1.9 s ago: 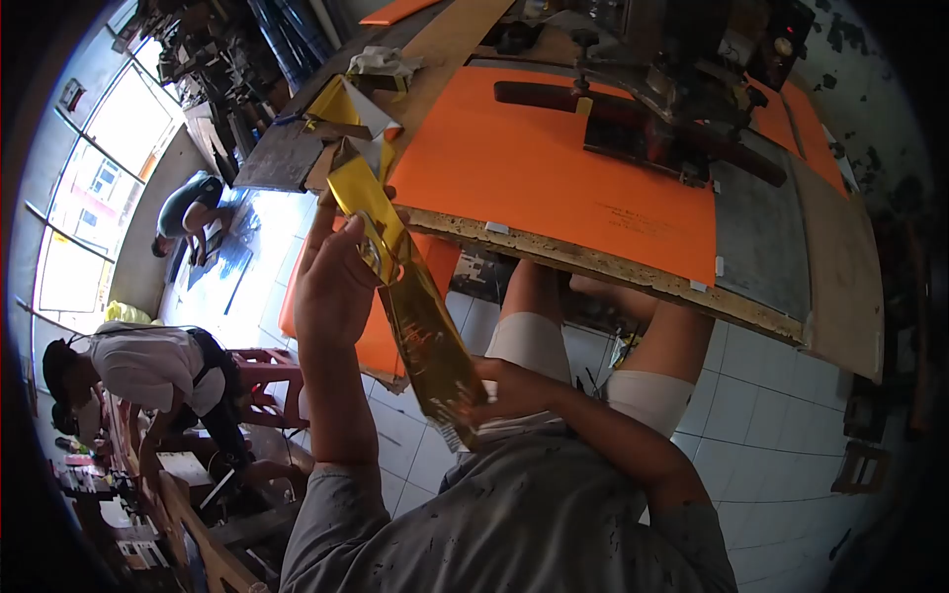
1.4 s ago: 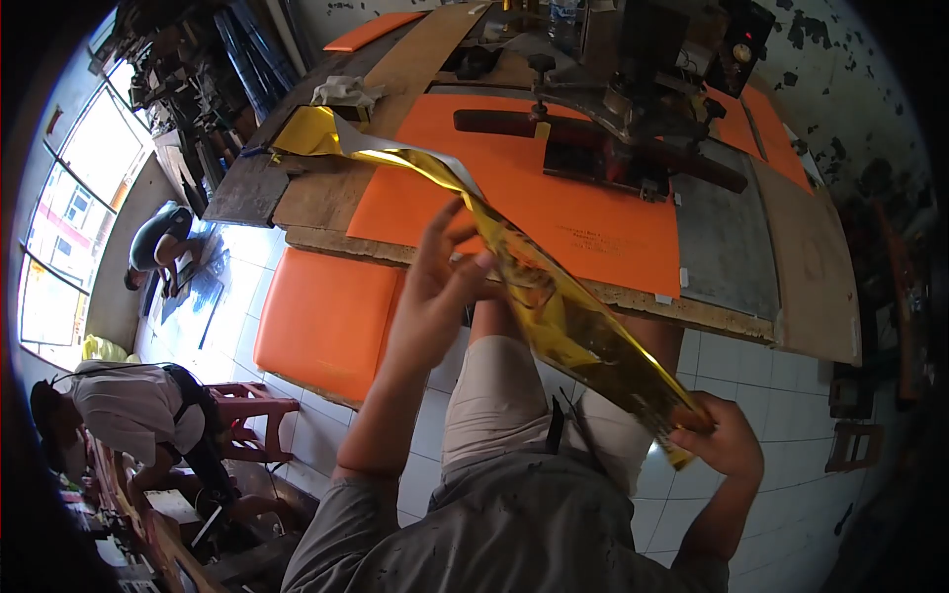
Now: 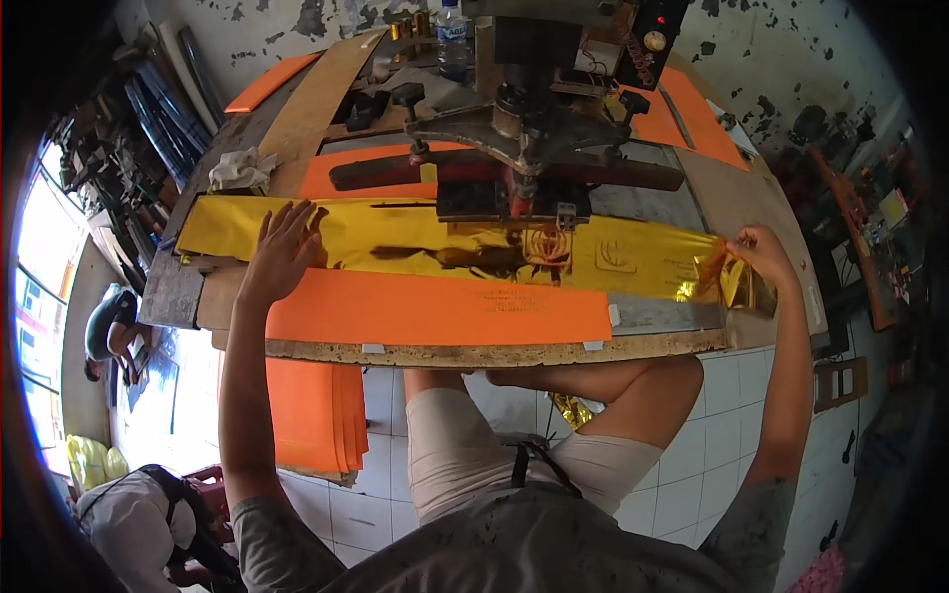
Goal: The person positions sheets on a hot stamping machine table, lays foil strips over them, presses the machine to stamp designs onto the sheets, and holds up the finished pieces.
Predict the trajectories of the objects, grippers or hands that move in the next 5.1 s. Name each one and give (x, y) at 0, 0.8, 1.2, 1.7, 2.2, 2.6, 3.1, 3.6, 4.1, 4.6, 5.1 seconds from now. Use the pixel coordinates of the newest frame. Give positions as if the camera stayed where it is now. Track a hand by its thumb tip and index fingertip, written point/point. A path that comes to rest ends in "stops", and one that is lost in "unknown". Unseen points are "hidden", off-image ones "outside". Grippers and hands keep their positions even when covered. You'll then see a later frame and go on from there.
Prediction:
gold foil strip: (467, 245) (418, 220) (416, 222) (417, 221) (413, 232) (418, 223) (418, 223) (419, 215) stops
left hand: (315, 236)/(310, 206) (331, 220)/(332, 190) (331, 219)/(332, 191) (334, 219)/(337, 187) (334, 224)/(336, 189) (334, 223)/(337, 188) (334, 224)/(337, 187) (287, 258)/(288, 220) (354, 355)/(340, 326) (355, 357)/(342, 328) (377, 409)/(341, 386)
right hand: (730, 247)/(738, 249) (723, 209)/(730, 213) stops

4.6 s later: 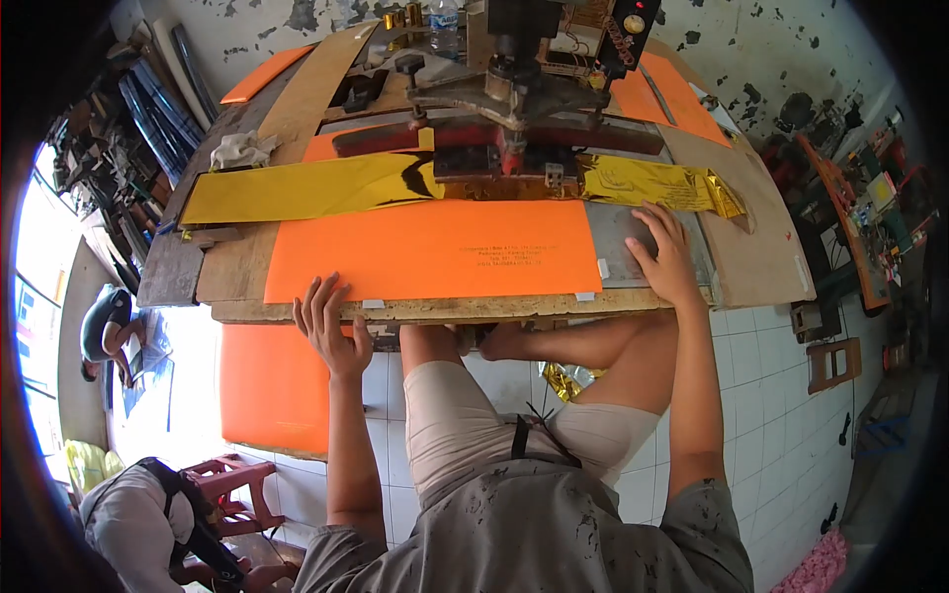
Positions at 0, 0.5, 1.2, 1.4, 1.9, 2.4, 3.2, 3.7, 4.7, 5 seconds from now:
gold foil strip: (408, 178) (408, 178) (460, 189) (485, 214) (413, 320) (265, 362) (229, 333) (233, 317) (238, 332) (238, 332)
left hand: (357, 311)/(344, 286) (377, 366)/(342, 343) (450, 388)/(450, 379) (471, 386)/(475, 366) (455, 394)/(438, 352) (219, 440)/(207, 419) (204, 420)/(195, 423) (261, 363)/(230, 360) (357, 330)/(320, 313) (352, 333)/(318, 311)
right hand: (632, 241)/(638, 214) (622, 233)/(623, 207) (589, 273)/(589, 246) (549, 338)/(553, 302) (493, 467)/(479, 432) (597, 359)/(601, 331) (639, 310)/(645, 278) (640, 309)/(646, 278) (639, 317)/(667, 293) (641, 318)/(664, 291)

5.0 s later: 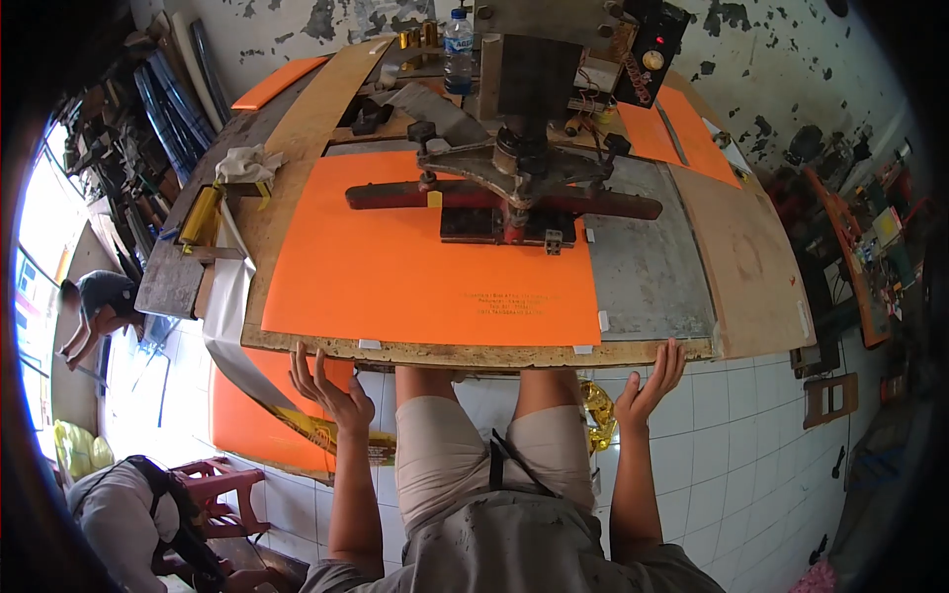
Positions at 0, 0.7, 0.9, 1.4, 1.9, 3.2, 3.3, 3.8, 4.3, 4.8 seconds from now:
orange printed sheet: (433, 249) (434, 252) (435, 252) (426, 271) (443, 354) (464, 396) (473, 372) (479, 34) outside outside
left hand: (348, 372)/(315, 348) (293, 289)/(268, 275) (295, 285)/(271, 271) (265, 295)/(243, 265) (287, 418)/(263, 382) (264, 415)/(266, 390) (240, 401)/(237, 365) (101, 66)/(131, 42) unknown
right hand: (637, 372)/(662, 346) (572, 308)/(598, 287) (573, 306)/(594, 290) (598, 325)/(612, 292) (598, 437)/(609, 403) (633, 414)/(645, 364) (665, 399)/(682, 354) unknown

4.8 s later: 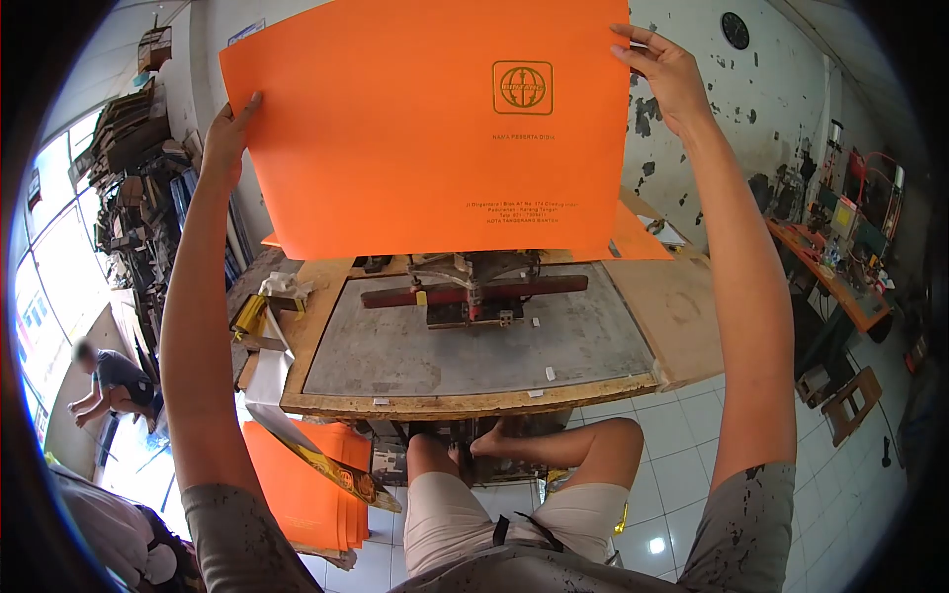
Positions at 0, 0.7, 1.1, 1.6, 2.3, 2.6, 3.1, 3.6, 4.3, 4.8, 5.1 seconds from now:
orange printed sheet: (430, 126) (437, 122) (435, 125) (434, 134) (436, 150) stops
left hand: (257, 92)/(262, 94) (264, 91)/(268, 94) (263, 98)/(268, 99) (263, 106)/(267, 106) (260, 127)/(266, 124) (254, 132)/(262, 127) (256, 135)/(263, 130) (258, 132)/(265, 127) stops
right hand: (615, 53)/(611, 32) (621, 53)/(616, 33) (620, 56)/(614, 36) (618, 60)/(612, 40) (617, 75)/(612, 55) stops

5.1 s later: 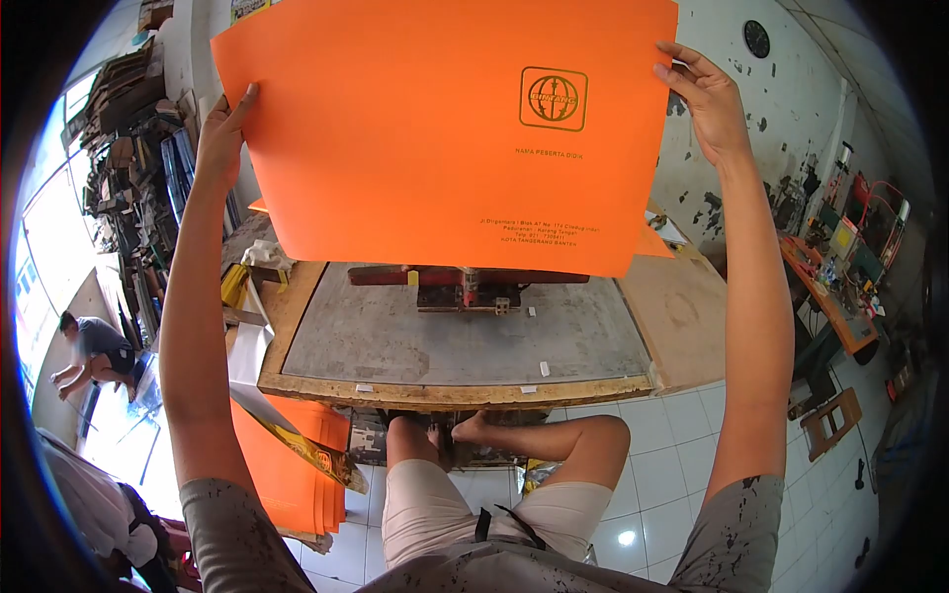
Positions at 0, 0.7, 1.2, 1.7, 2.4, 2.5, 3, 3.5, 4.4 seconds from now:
orange printed sheet: (448, 126) (449, 125) (450, 125) (448, 118) (448, 108) (448, 107) (452, 107) (453, 110) (454, 114)
left hand: (251, 85)/(259, 81) (252, 83)/(260, 79) (252, 84)/(261, 79) (251, 75)/(259, 71) (246, 56)/(255, 54) (247, 56)/(255, 54) (250, 58)/(256, 54) stops
right hand: (660, 70)/(655, 48) (663, 69)/(657, 46) (663, 69)/(658, 48) (663, 63)/(656, 40) (666, 37)/(661, 20) (666, 37)/(661, 20) (670, 39)/(664, 20) (669, 42)/(664, 25) (669, 49)/(663, 31)

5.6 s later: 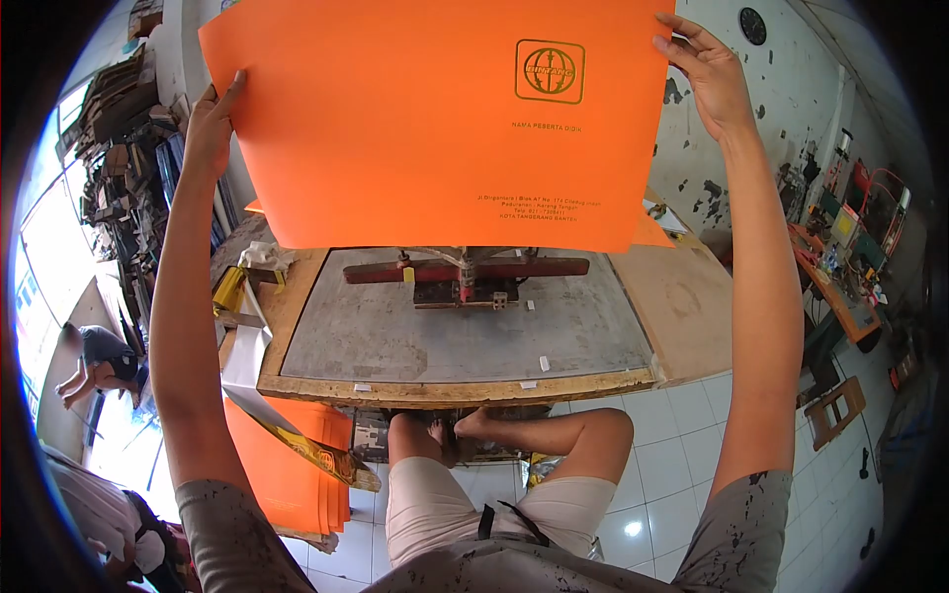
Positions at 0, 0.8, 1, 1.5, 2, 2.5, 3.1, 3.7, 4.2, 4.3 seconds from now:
orange printed sheet: (440, 110) (368, 167) (350, 180) (356, 176) (364, 159) (368, 156) (371, 153) (387, 121) (399, 113) (400, 114)
left hand: (240, 72)/(249, 69) (192, 158)/(201, 150) (185, 178)/(193, 171) (196, 168)/(202, 164) (200, 145)/(207, 143) (203, 144)/(211, 140) (205, 141)/(212, 138) (202, 106)/(210, 105) (208, 94)/(215, 93) (209, 94)/(216, 93)
right hand: (663, 45)/(656, 21) (554, 86)/(552, 68) (536, 100)/(535, 82) (537, 98)/(534, 81) (548, 82)/(548, 65) (555, 81)/(553, 64) (559, 78)/(557, 61) (597, 45)/(593, 26) (614, 40)/(609, 20) (615, 41)/(610, 22)

